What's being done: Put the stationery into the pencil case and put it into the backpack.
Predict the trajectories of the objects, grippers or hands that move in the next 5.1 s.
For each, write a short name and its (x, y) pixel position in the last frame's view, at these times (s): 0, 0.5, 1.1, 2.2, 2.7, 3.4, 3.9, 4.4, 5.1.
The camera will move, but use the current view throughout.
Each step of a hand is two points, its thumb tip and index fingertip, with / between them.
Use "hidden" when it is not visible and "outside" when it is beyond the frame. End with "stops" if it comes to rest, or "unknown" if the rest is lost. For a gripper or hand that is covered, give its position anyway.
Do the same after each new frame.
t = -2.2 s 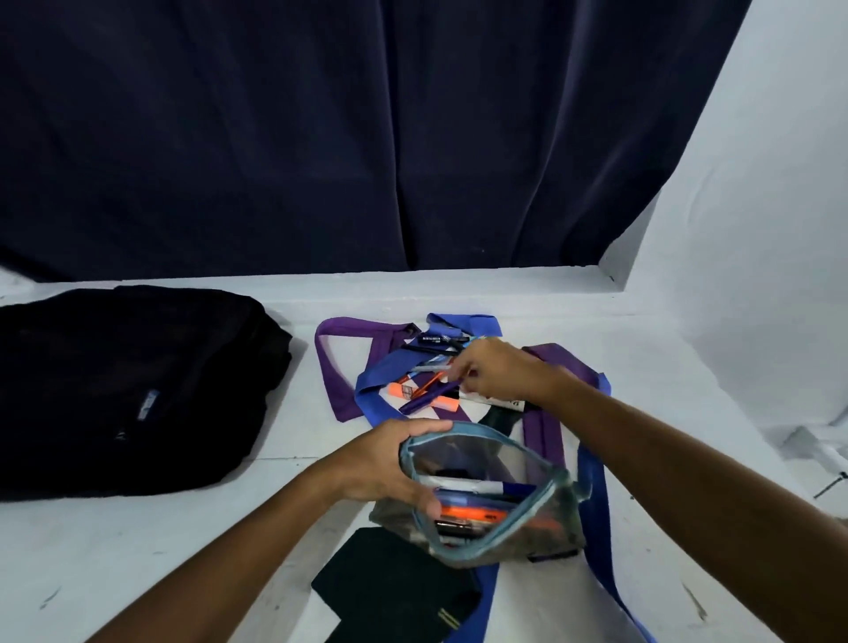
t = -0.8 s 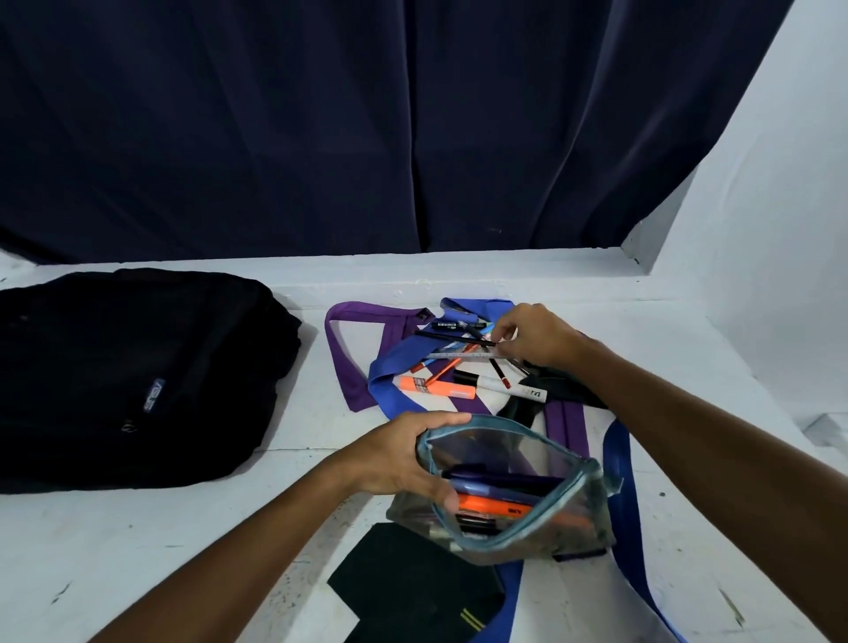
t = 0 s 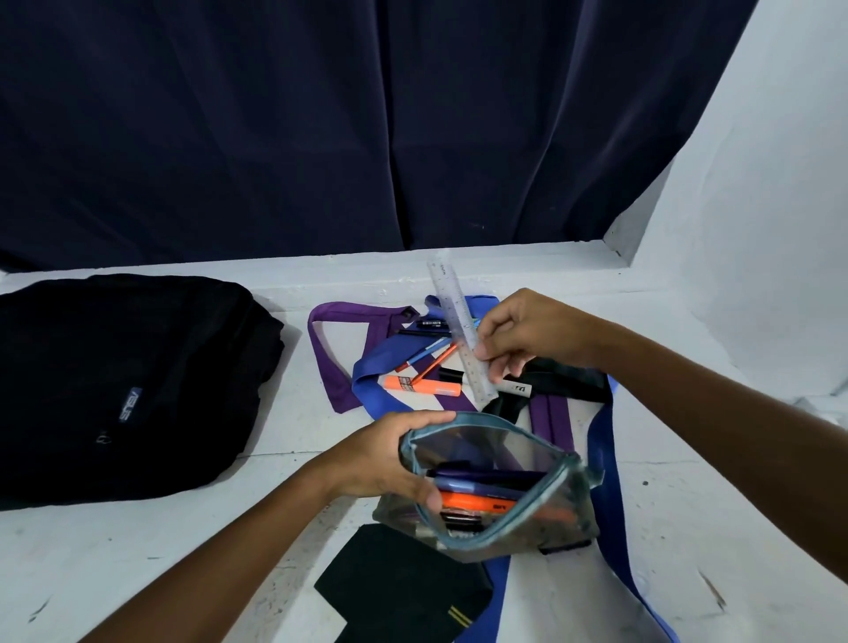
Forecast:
clear plastic ruler: (462, 330) (474, 472) (464, 469) stops
black pencil with red end: (482, 367) (482, 367) (481, 361) (470, 457) (467, 478) (467, 478) hidden hidden hidden
white marker with black cap: (493, 384) (493, 384) (493, 384) (493, 384) (493, 384) (468, 354) (462, 488) stops
orange pencil: (436, 363) (436, 363) (436, 363) (436, 363) (436, 363) (436, 363) (436, 363) (424, 377) (451, 460)
left hand: (455, 501)/(459, 422) (445, 519)/(454, 425) (452, 508)/(458, 425) (453, 515)/(457, 434) (445, 514)/(454, 422) (429, 504)/(449, 423) (434, 510)/(448, 425) (431, 505)/(451, 421) (432, 503)/(448, 436)
right hand: (478, 357)/(481, 361) (515, 469)/(515, 460) (471, 363)/(491, 365) (456, 459)/(463, 454) (487, 364)/(481, 369) (458, 346)/(468, 344) (453, 429)/(458, 432) (446, 370)/(424, 369) (443, 458)/(453, 457)

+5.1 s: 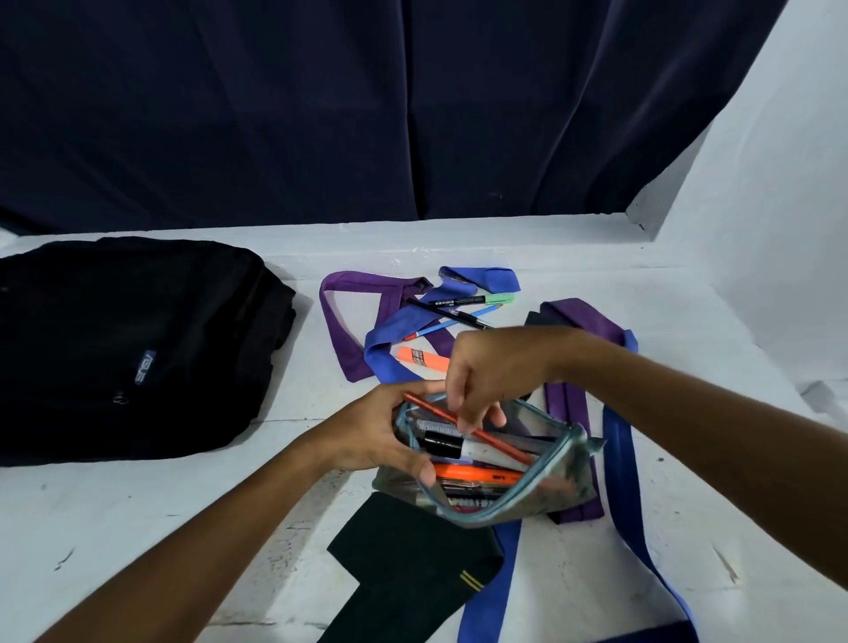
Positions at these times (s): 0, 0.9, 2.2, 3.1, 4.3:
clear pencil case with blue zipper: (488, 464) (487, 459) (487, 461) (458, 417) (454, 415)
orange pencil: (469, 428) (451, 405) stops
pale orange highlighter: (423, 359) (431, 362) (459, 372) stops
black pencil: (448, 313) (448, 313) (448, 313) (441, 303) (444, 275)
left hand: (448, 470)/(463, 406) (447, 469)/(462, 392) (446, 473)/(462, 388) (423, 423)/(429, 362) (415, 424)/(430, 358)
right hand: (458, 427)/(468, 426) (434, 371)/(437, 360) (506, 325)/(500, 333) (454, 316)/(461, 313) (453, 280)/(453, 283)

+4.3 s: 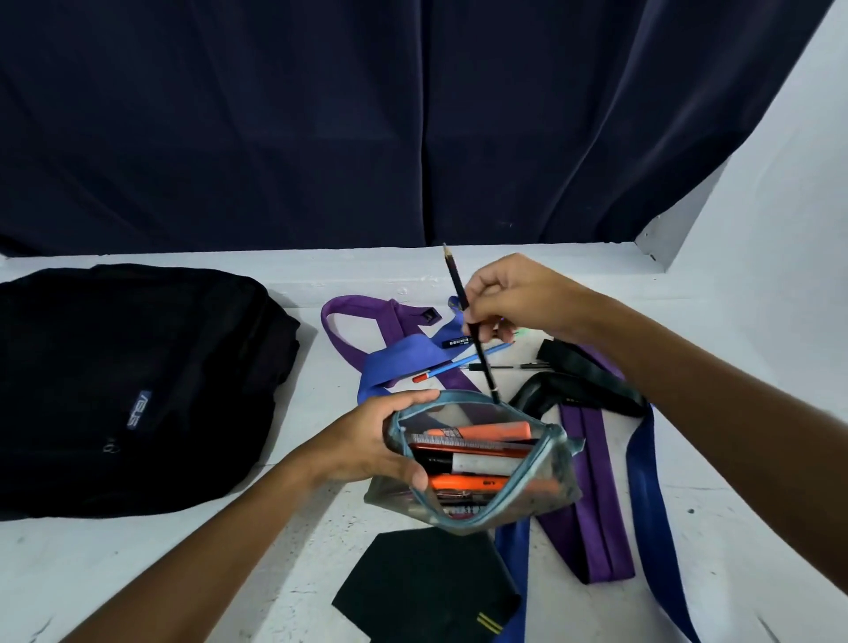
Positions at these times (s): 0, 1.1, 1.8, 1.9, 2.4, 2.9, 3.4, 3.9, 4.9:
black pencil: (472, 323) (471, 440) (471, 440) (471, 440) hidden hidden hidden hidden hidden
blue pencil with red end: (461, 362) (455, 364) (498, 347) (505, 374) (478, 448) (481, 451) (481, 451) (481, 451) (475, 355)
clear pen with black grip: (506, 366) (506, 366) (506, 366) (506, 366) (506, 366) (506, 366) (512, 340) (456, 434) (470, 451)
right hand: (472, 320)/(472, 323) (487, 350)/(472, 353) (511, 346)/(498, 348) (516, 371)/(505, 374) (470, 439)/(464, 444) (518, 352)/(509, 354) (509, 326)/(504, 338) (463, 430)/(467, 435) (514, 385)/(515, 387)

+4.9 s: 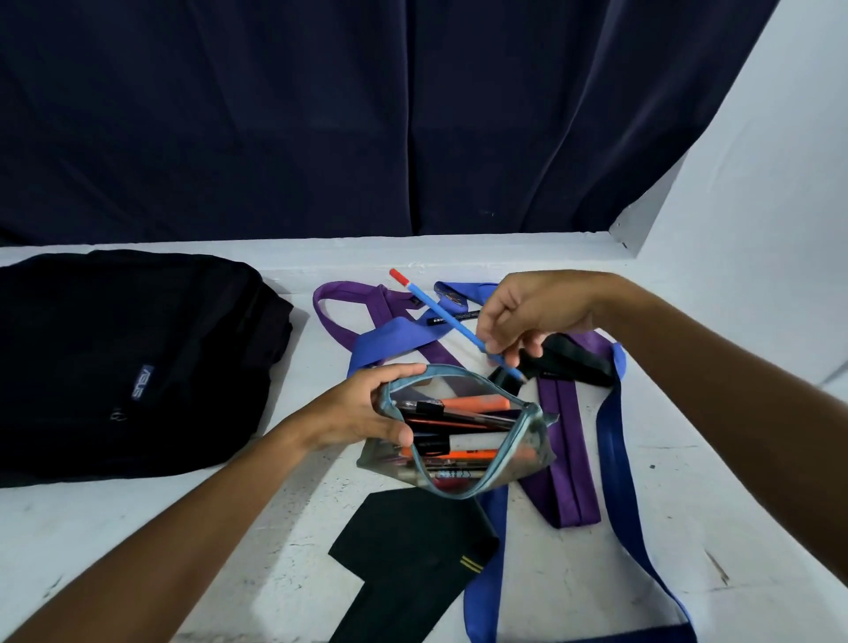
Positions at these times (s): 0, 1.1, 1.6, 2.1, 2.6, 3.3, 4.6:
blue pencil with red end: (457, 325) (457, 410) (462, 415) (461, 436) (461, 436) (461, 436) hidden
black marker with green cap: (457, 317) (457, 317) (457, 317) (457, 317) (451, 317) (457, 347) (460, 413)
left hand: (421, 441)/(426, 373) (391, 343)/(426, 374) (395, 388)/(424, 375) (410, 387)/(426, 375) (423, 415)/(440, 371) (416, 437)/(432, 382) (378, 477)/(345, 436)
right hand: (492, 352)/(492, 352) (447, 405)/(460, 404) (452, 410)/(468, 407) (453, 367)/(451, 371) (473, 317)/(453, 318) (442, 334)/(442, 339) (525, 433)/(558, 408)

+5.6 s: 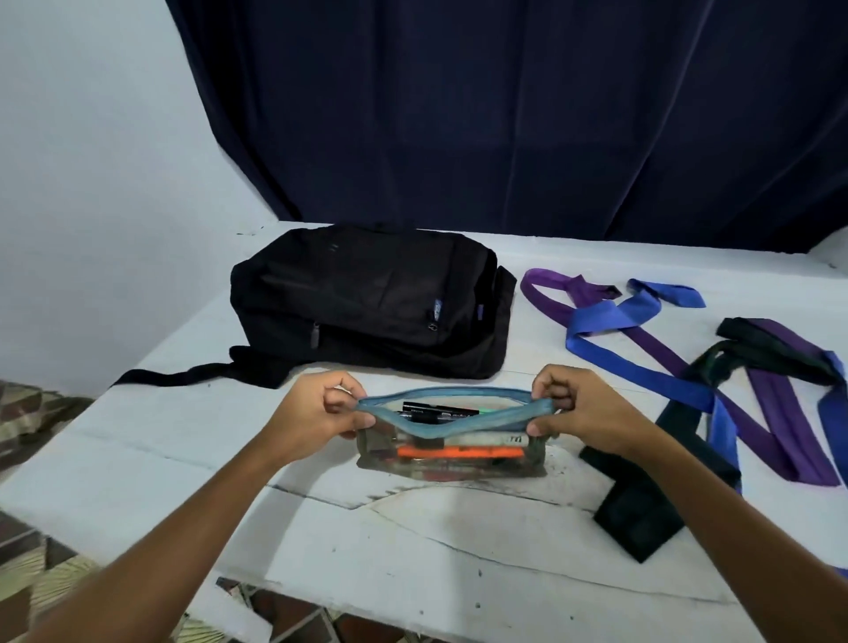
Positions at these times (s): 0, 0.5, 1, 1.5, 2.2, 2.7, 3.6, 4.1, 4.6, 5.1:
clear pencil case with blue zipper: (452, 432) (466, 443) (468, 454) (461, 455) (468, 453) (453, 455) (450, 471) (473, 462) (469, 458) (467, 451)
left hand: (367, 424)/(357, 406) (503, 394)/(509, 386) (519, 407)/(531, 412) (524, 415)/(529, 419) (445, 411)/(444, 433) (412, 466)/(409, 431) (415, 481)/(403, 442) (382, 464)/(371, 427) (408, 464)/(401, 433) (408, 426)/(406, 416)
right hand: (528, 434)/(538, 408) (530, 426)/(532, 410) (534, 424)/(534, 416) (538, 430)/(537, 421) (552, 432)/(554, 425) (539, 425)/(539, 419) (453, 452)/(460, 443) (485, 440)/(491, 433) (525, 463)/(513, 428) (488, 440)/(492, 435)

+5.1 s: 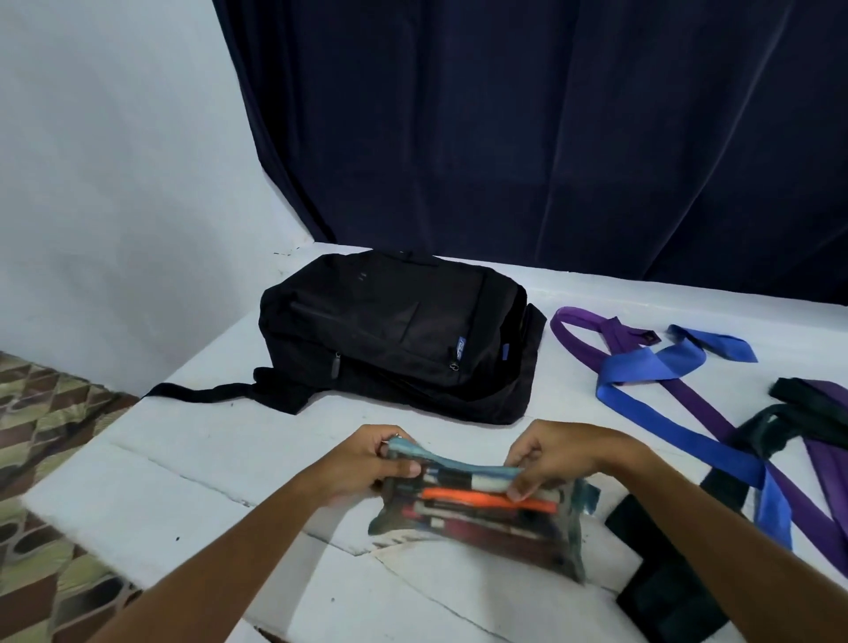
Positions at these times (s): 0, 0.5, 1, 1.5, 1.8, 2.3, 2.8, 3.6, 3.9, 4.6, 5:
clear pencil case with blue zipper: (480, 506) (470, 509) (470, 509) (470, 509) (470, 509) (470, 509) (470, 509) (470, 509) (470, 509) (470, 509) (465, 520)
black backpack: (400, 335) (400, 335) (382, 329) (394, 331) (403, 330) (394, 328) (398, 327) (398, 325) (407, 328) (398, 331) (398, 331)
left hand: (420, 472)/(419, 460) (368, 398)/(355, 400) (270, 280)/(272, 293) (291, 296)/(287, 306) (302, 303)/(281, 295) (499, 352)/(484, 336) (479, 360)/(471, 349) (459, 326)/(447, 318) (364, 325)/(353, 319) (354, 386)/(338, 382) (419, 491)/(407, 469)
right hand: (503, 498)/(508, 491) (496, 456)/(507, 462) (478, 346)/(502, 367) (505, 362)/(514, 370) (518, 347)/(536, 358) (530, 356)/(517, 357) (516, 355)/(507, 358) (496, 323)/(505, 333) (500, 337)/(509, 347) (480, 425)/(497, 418) (476, 528)/(486, 508)

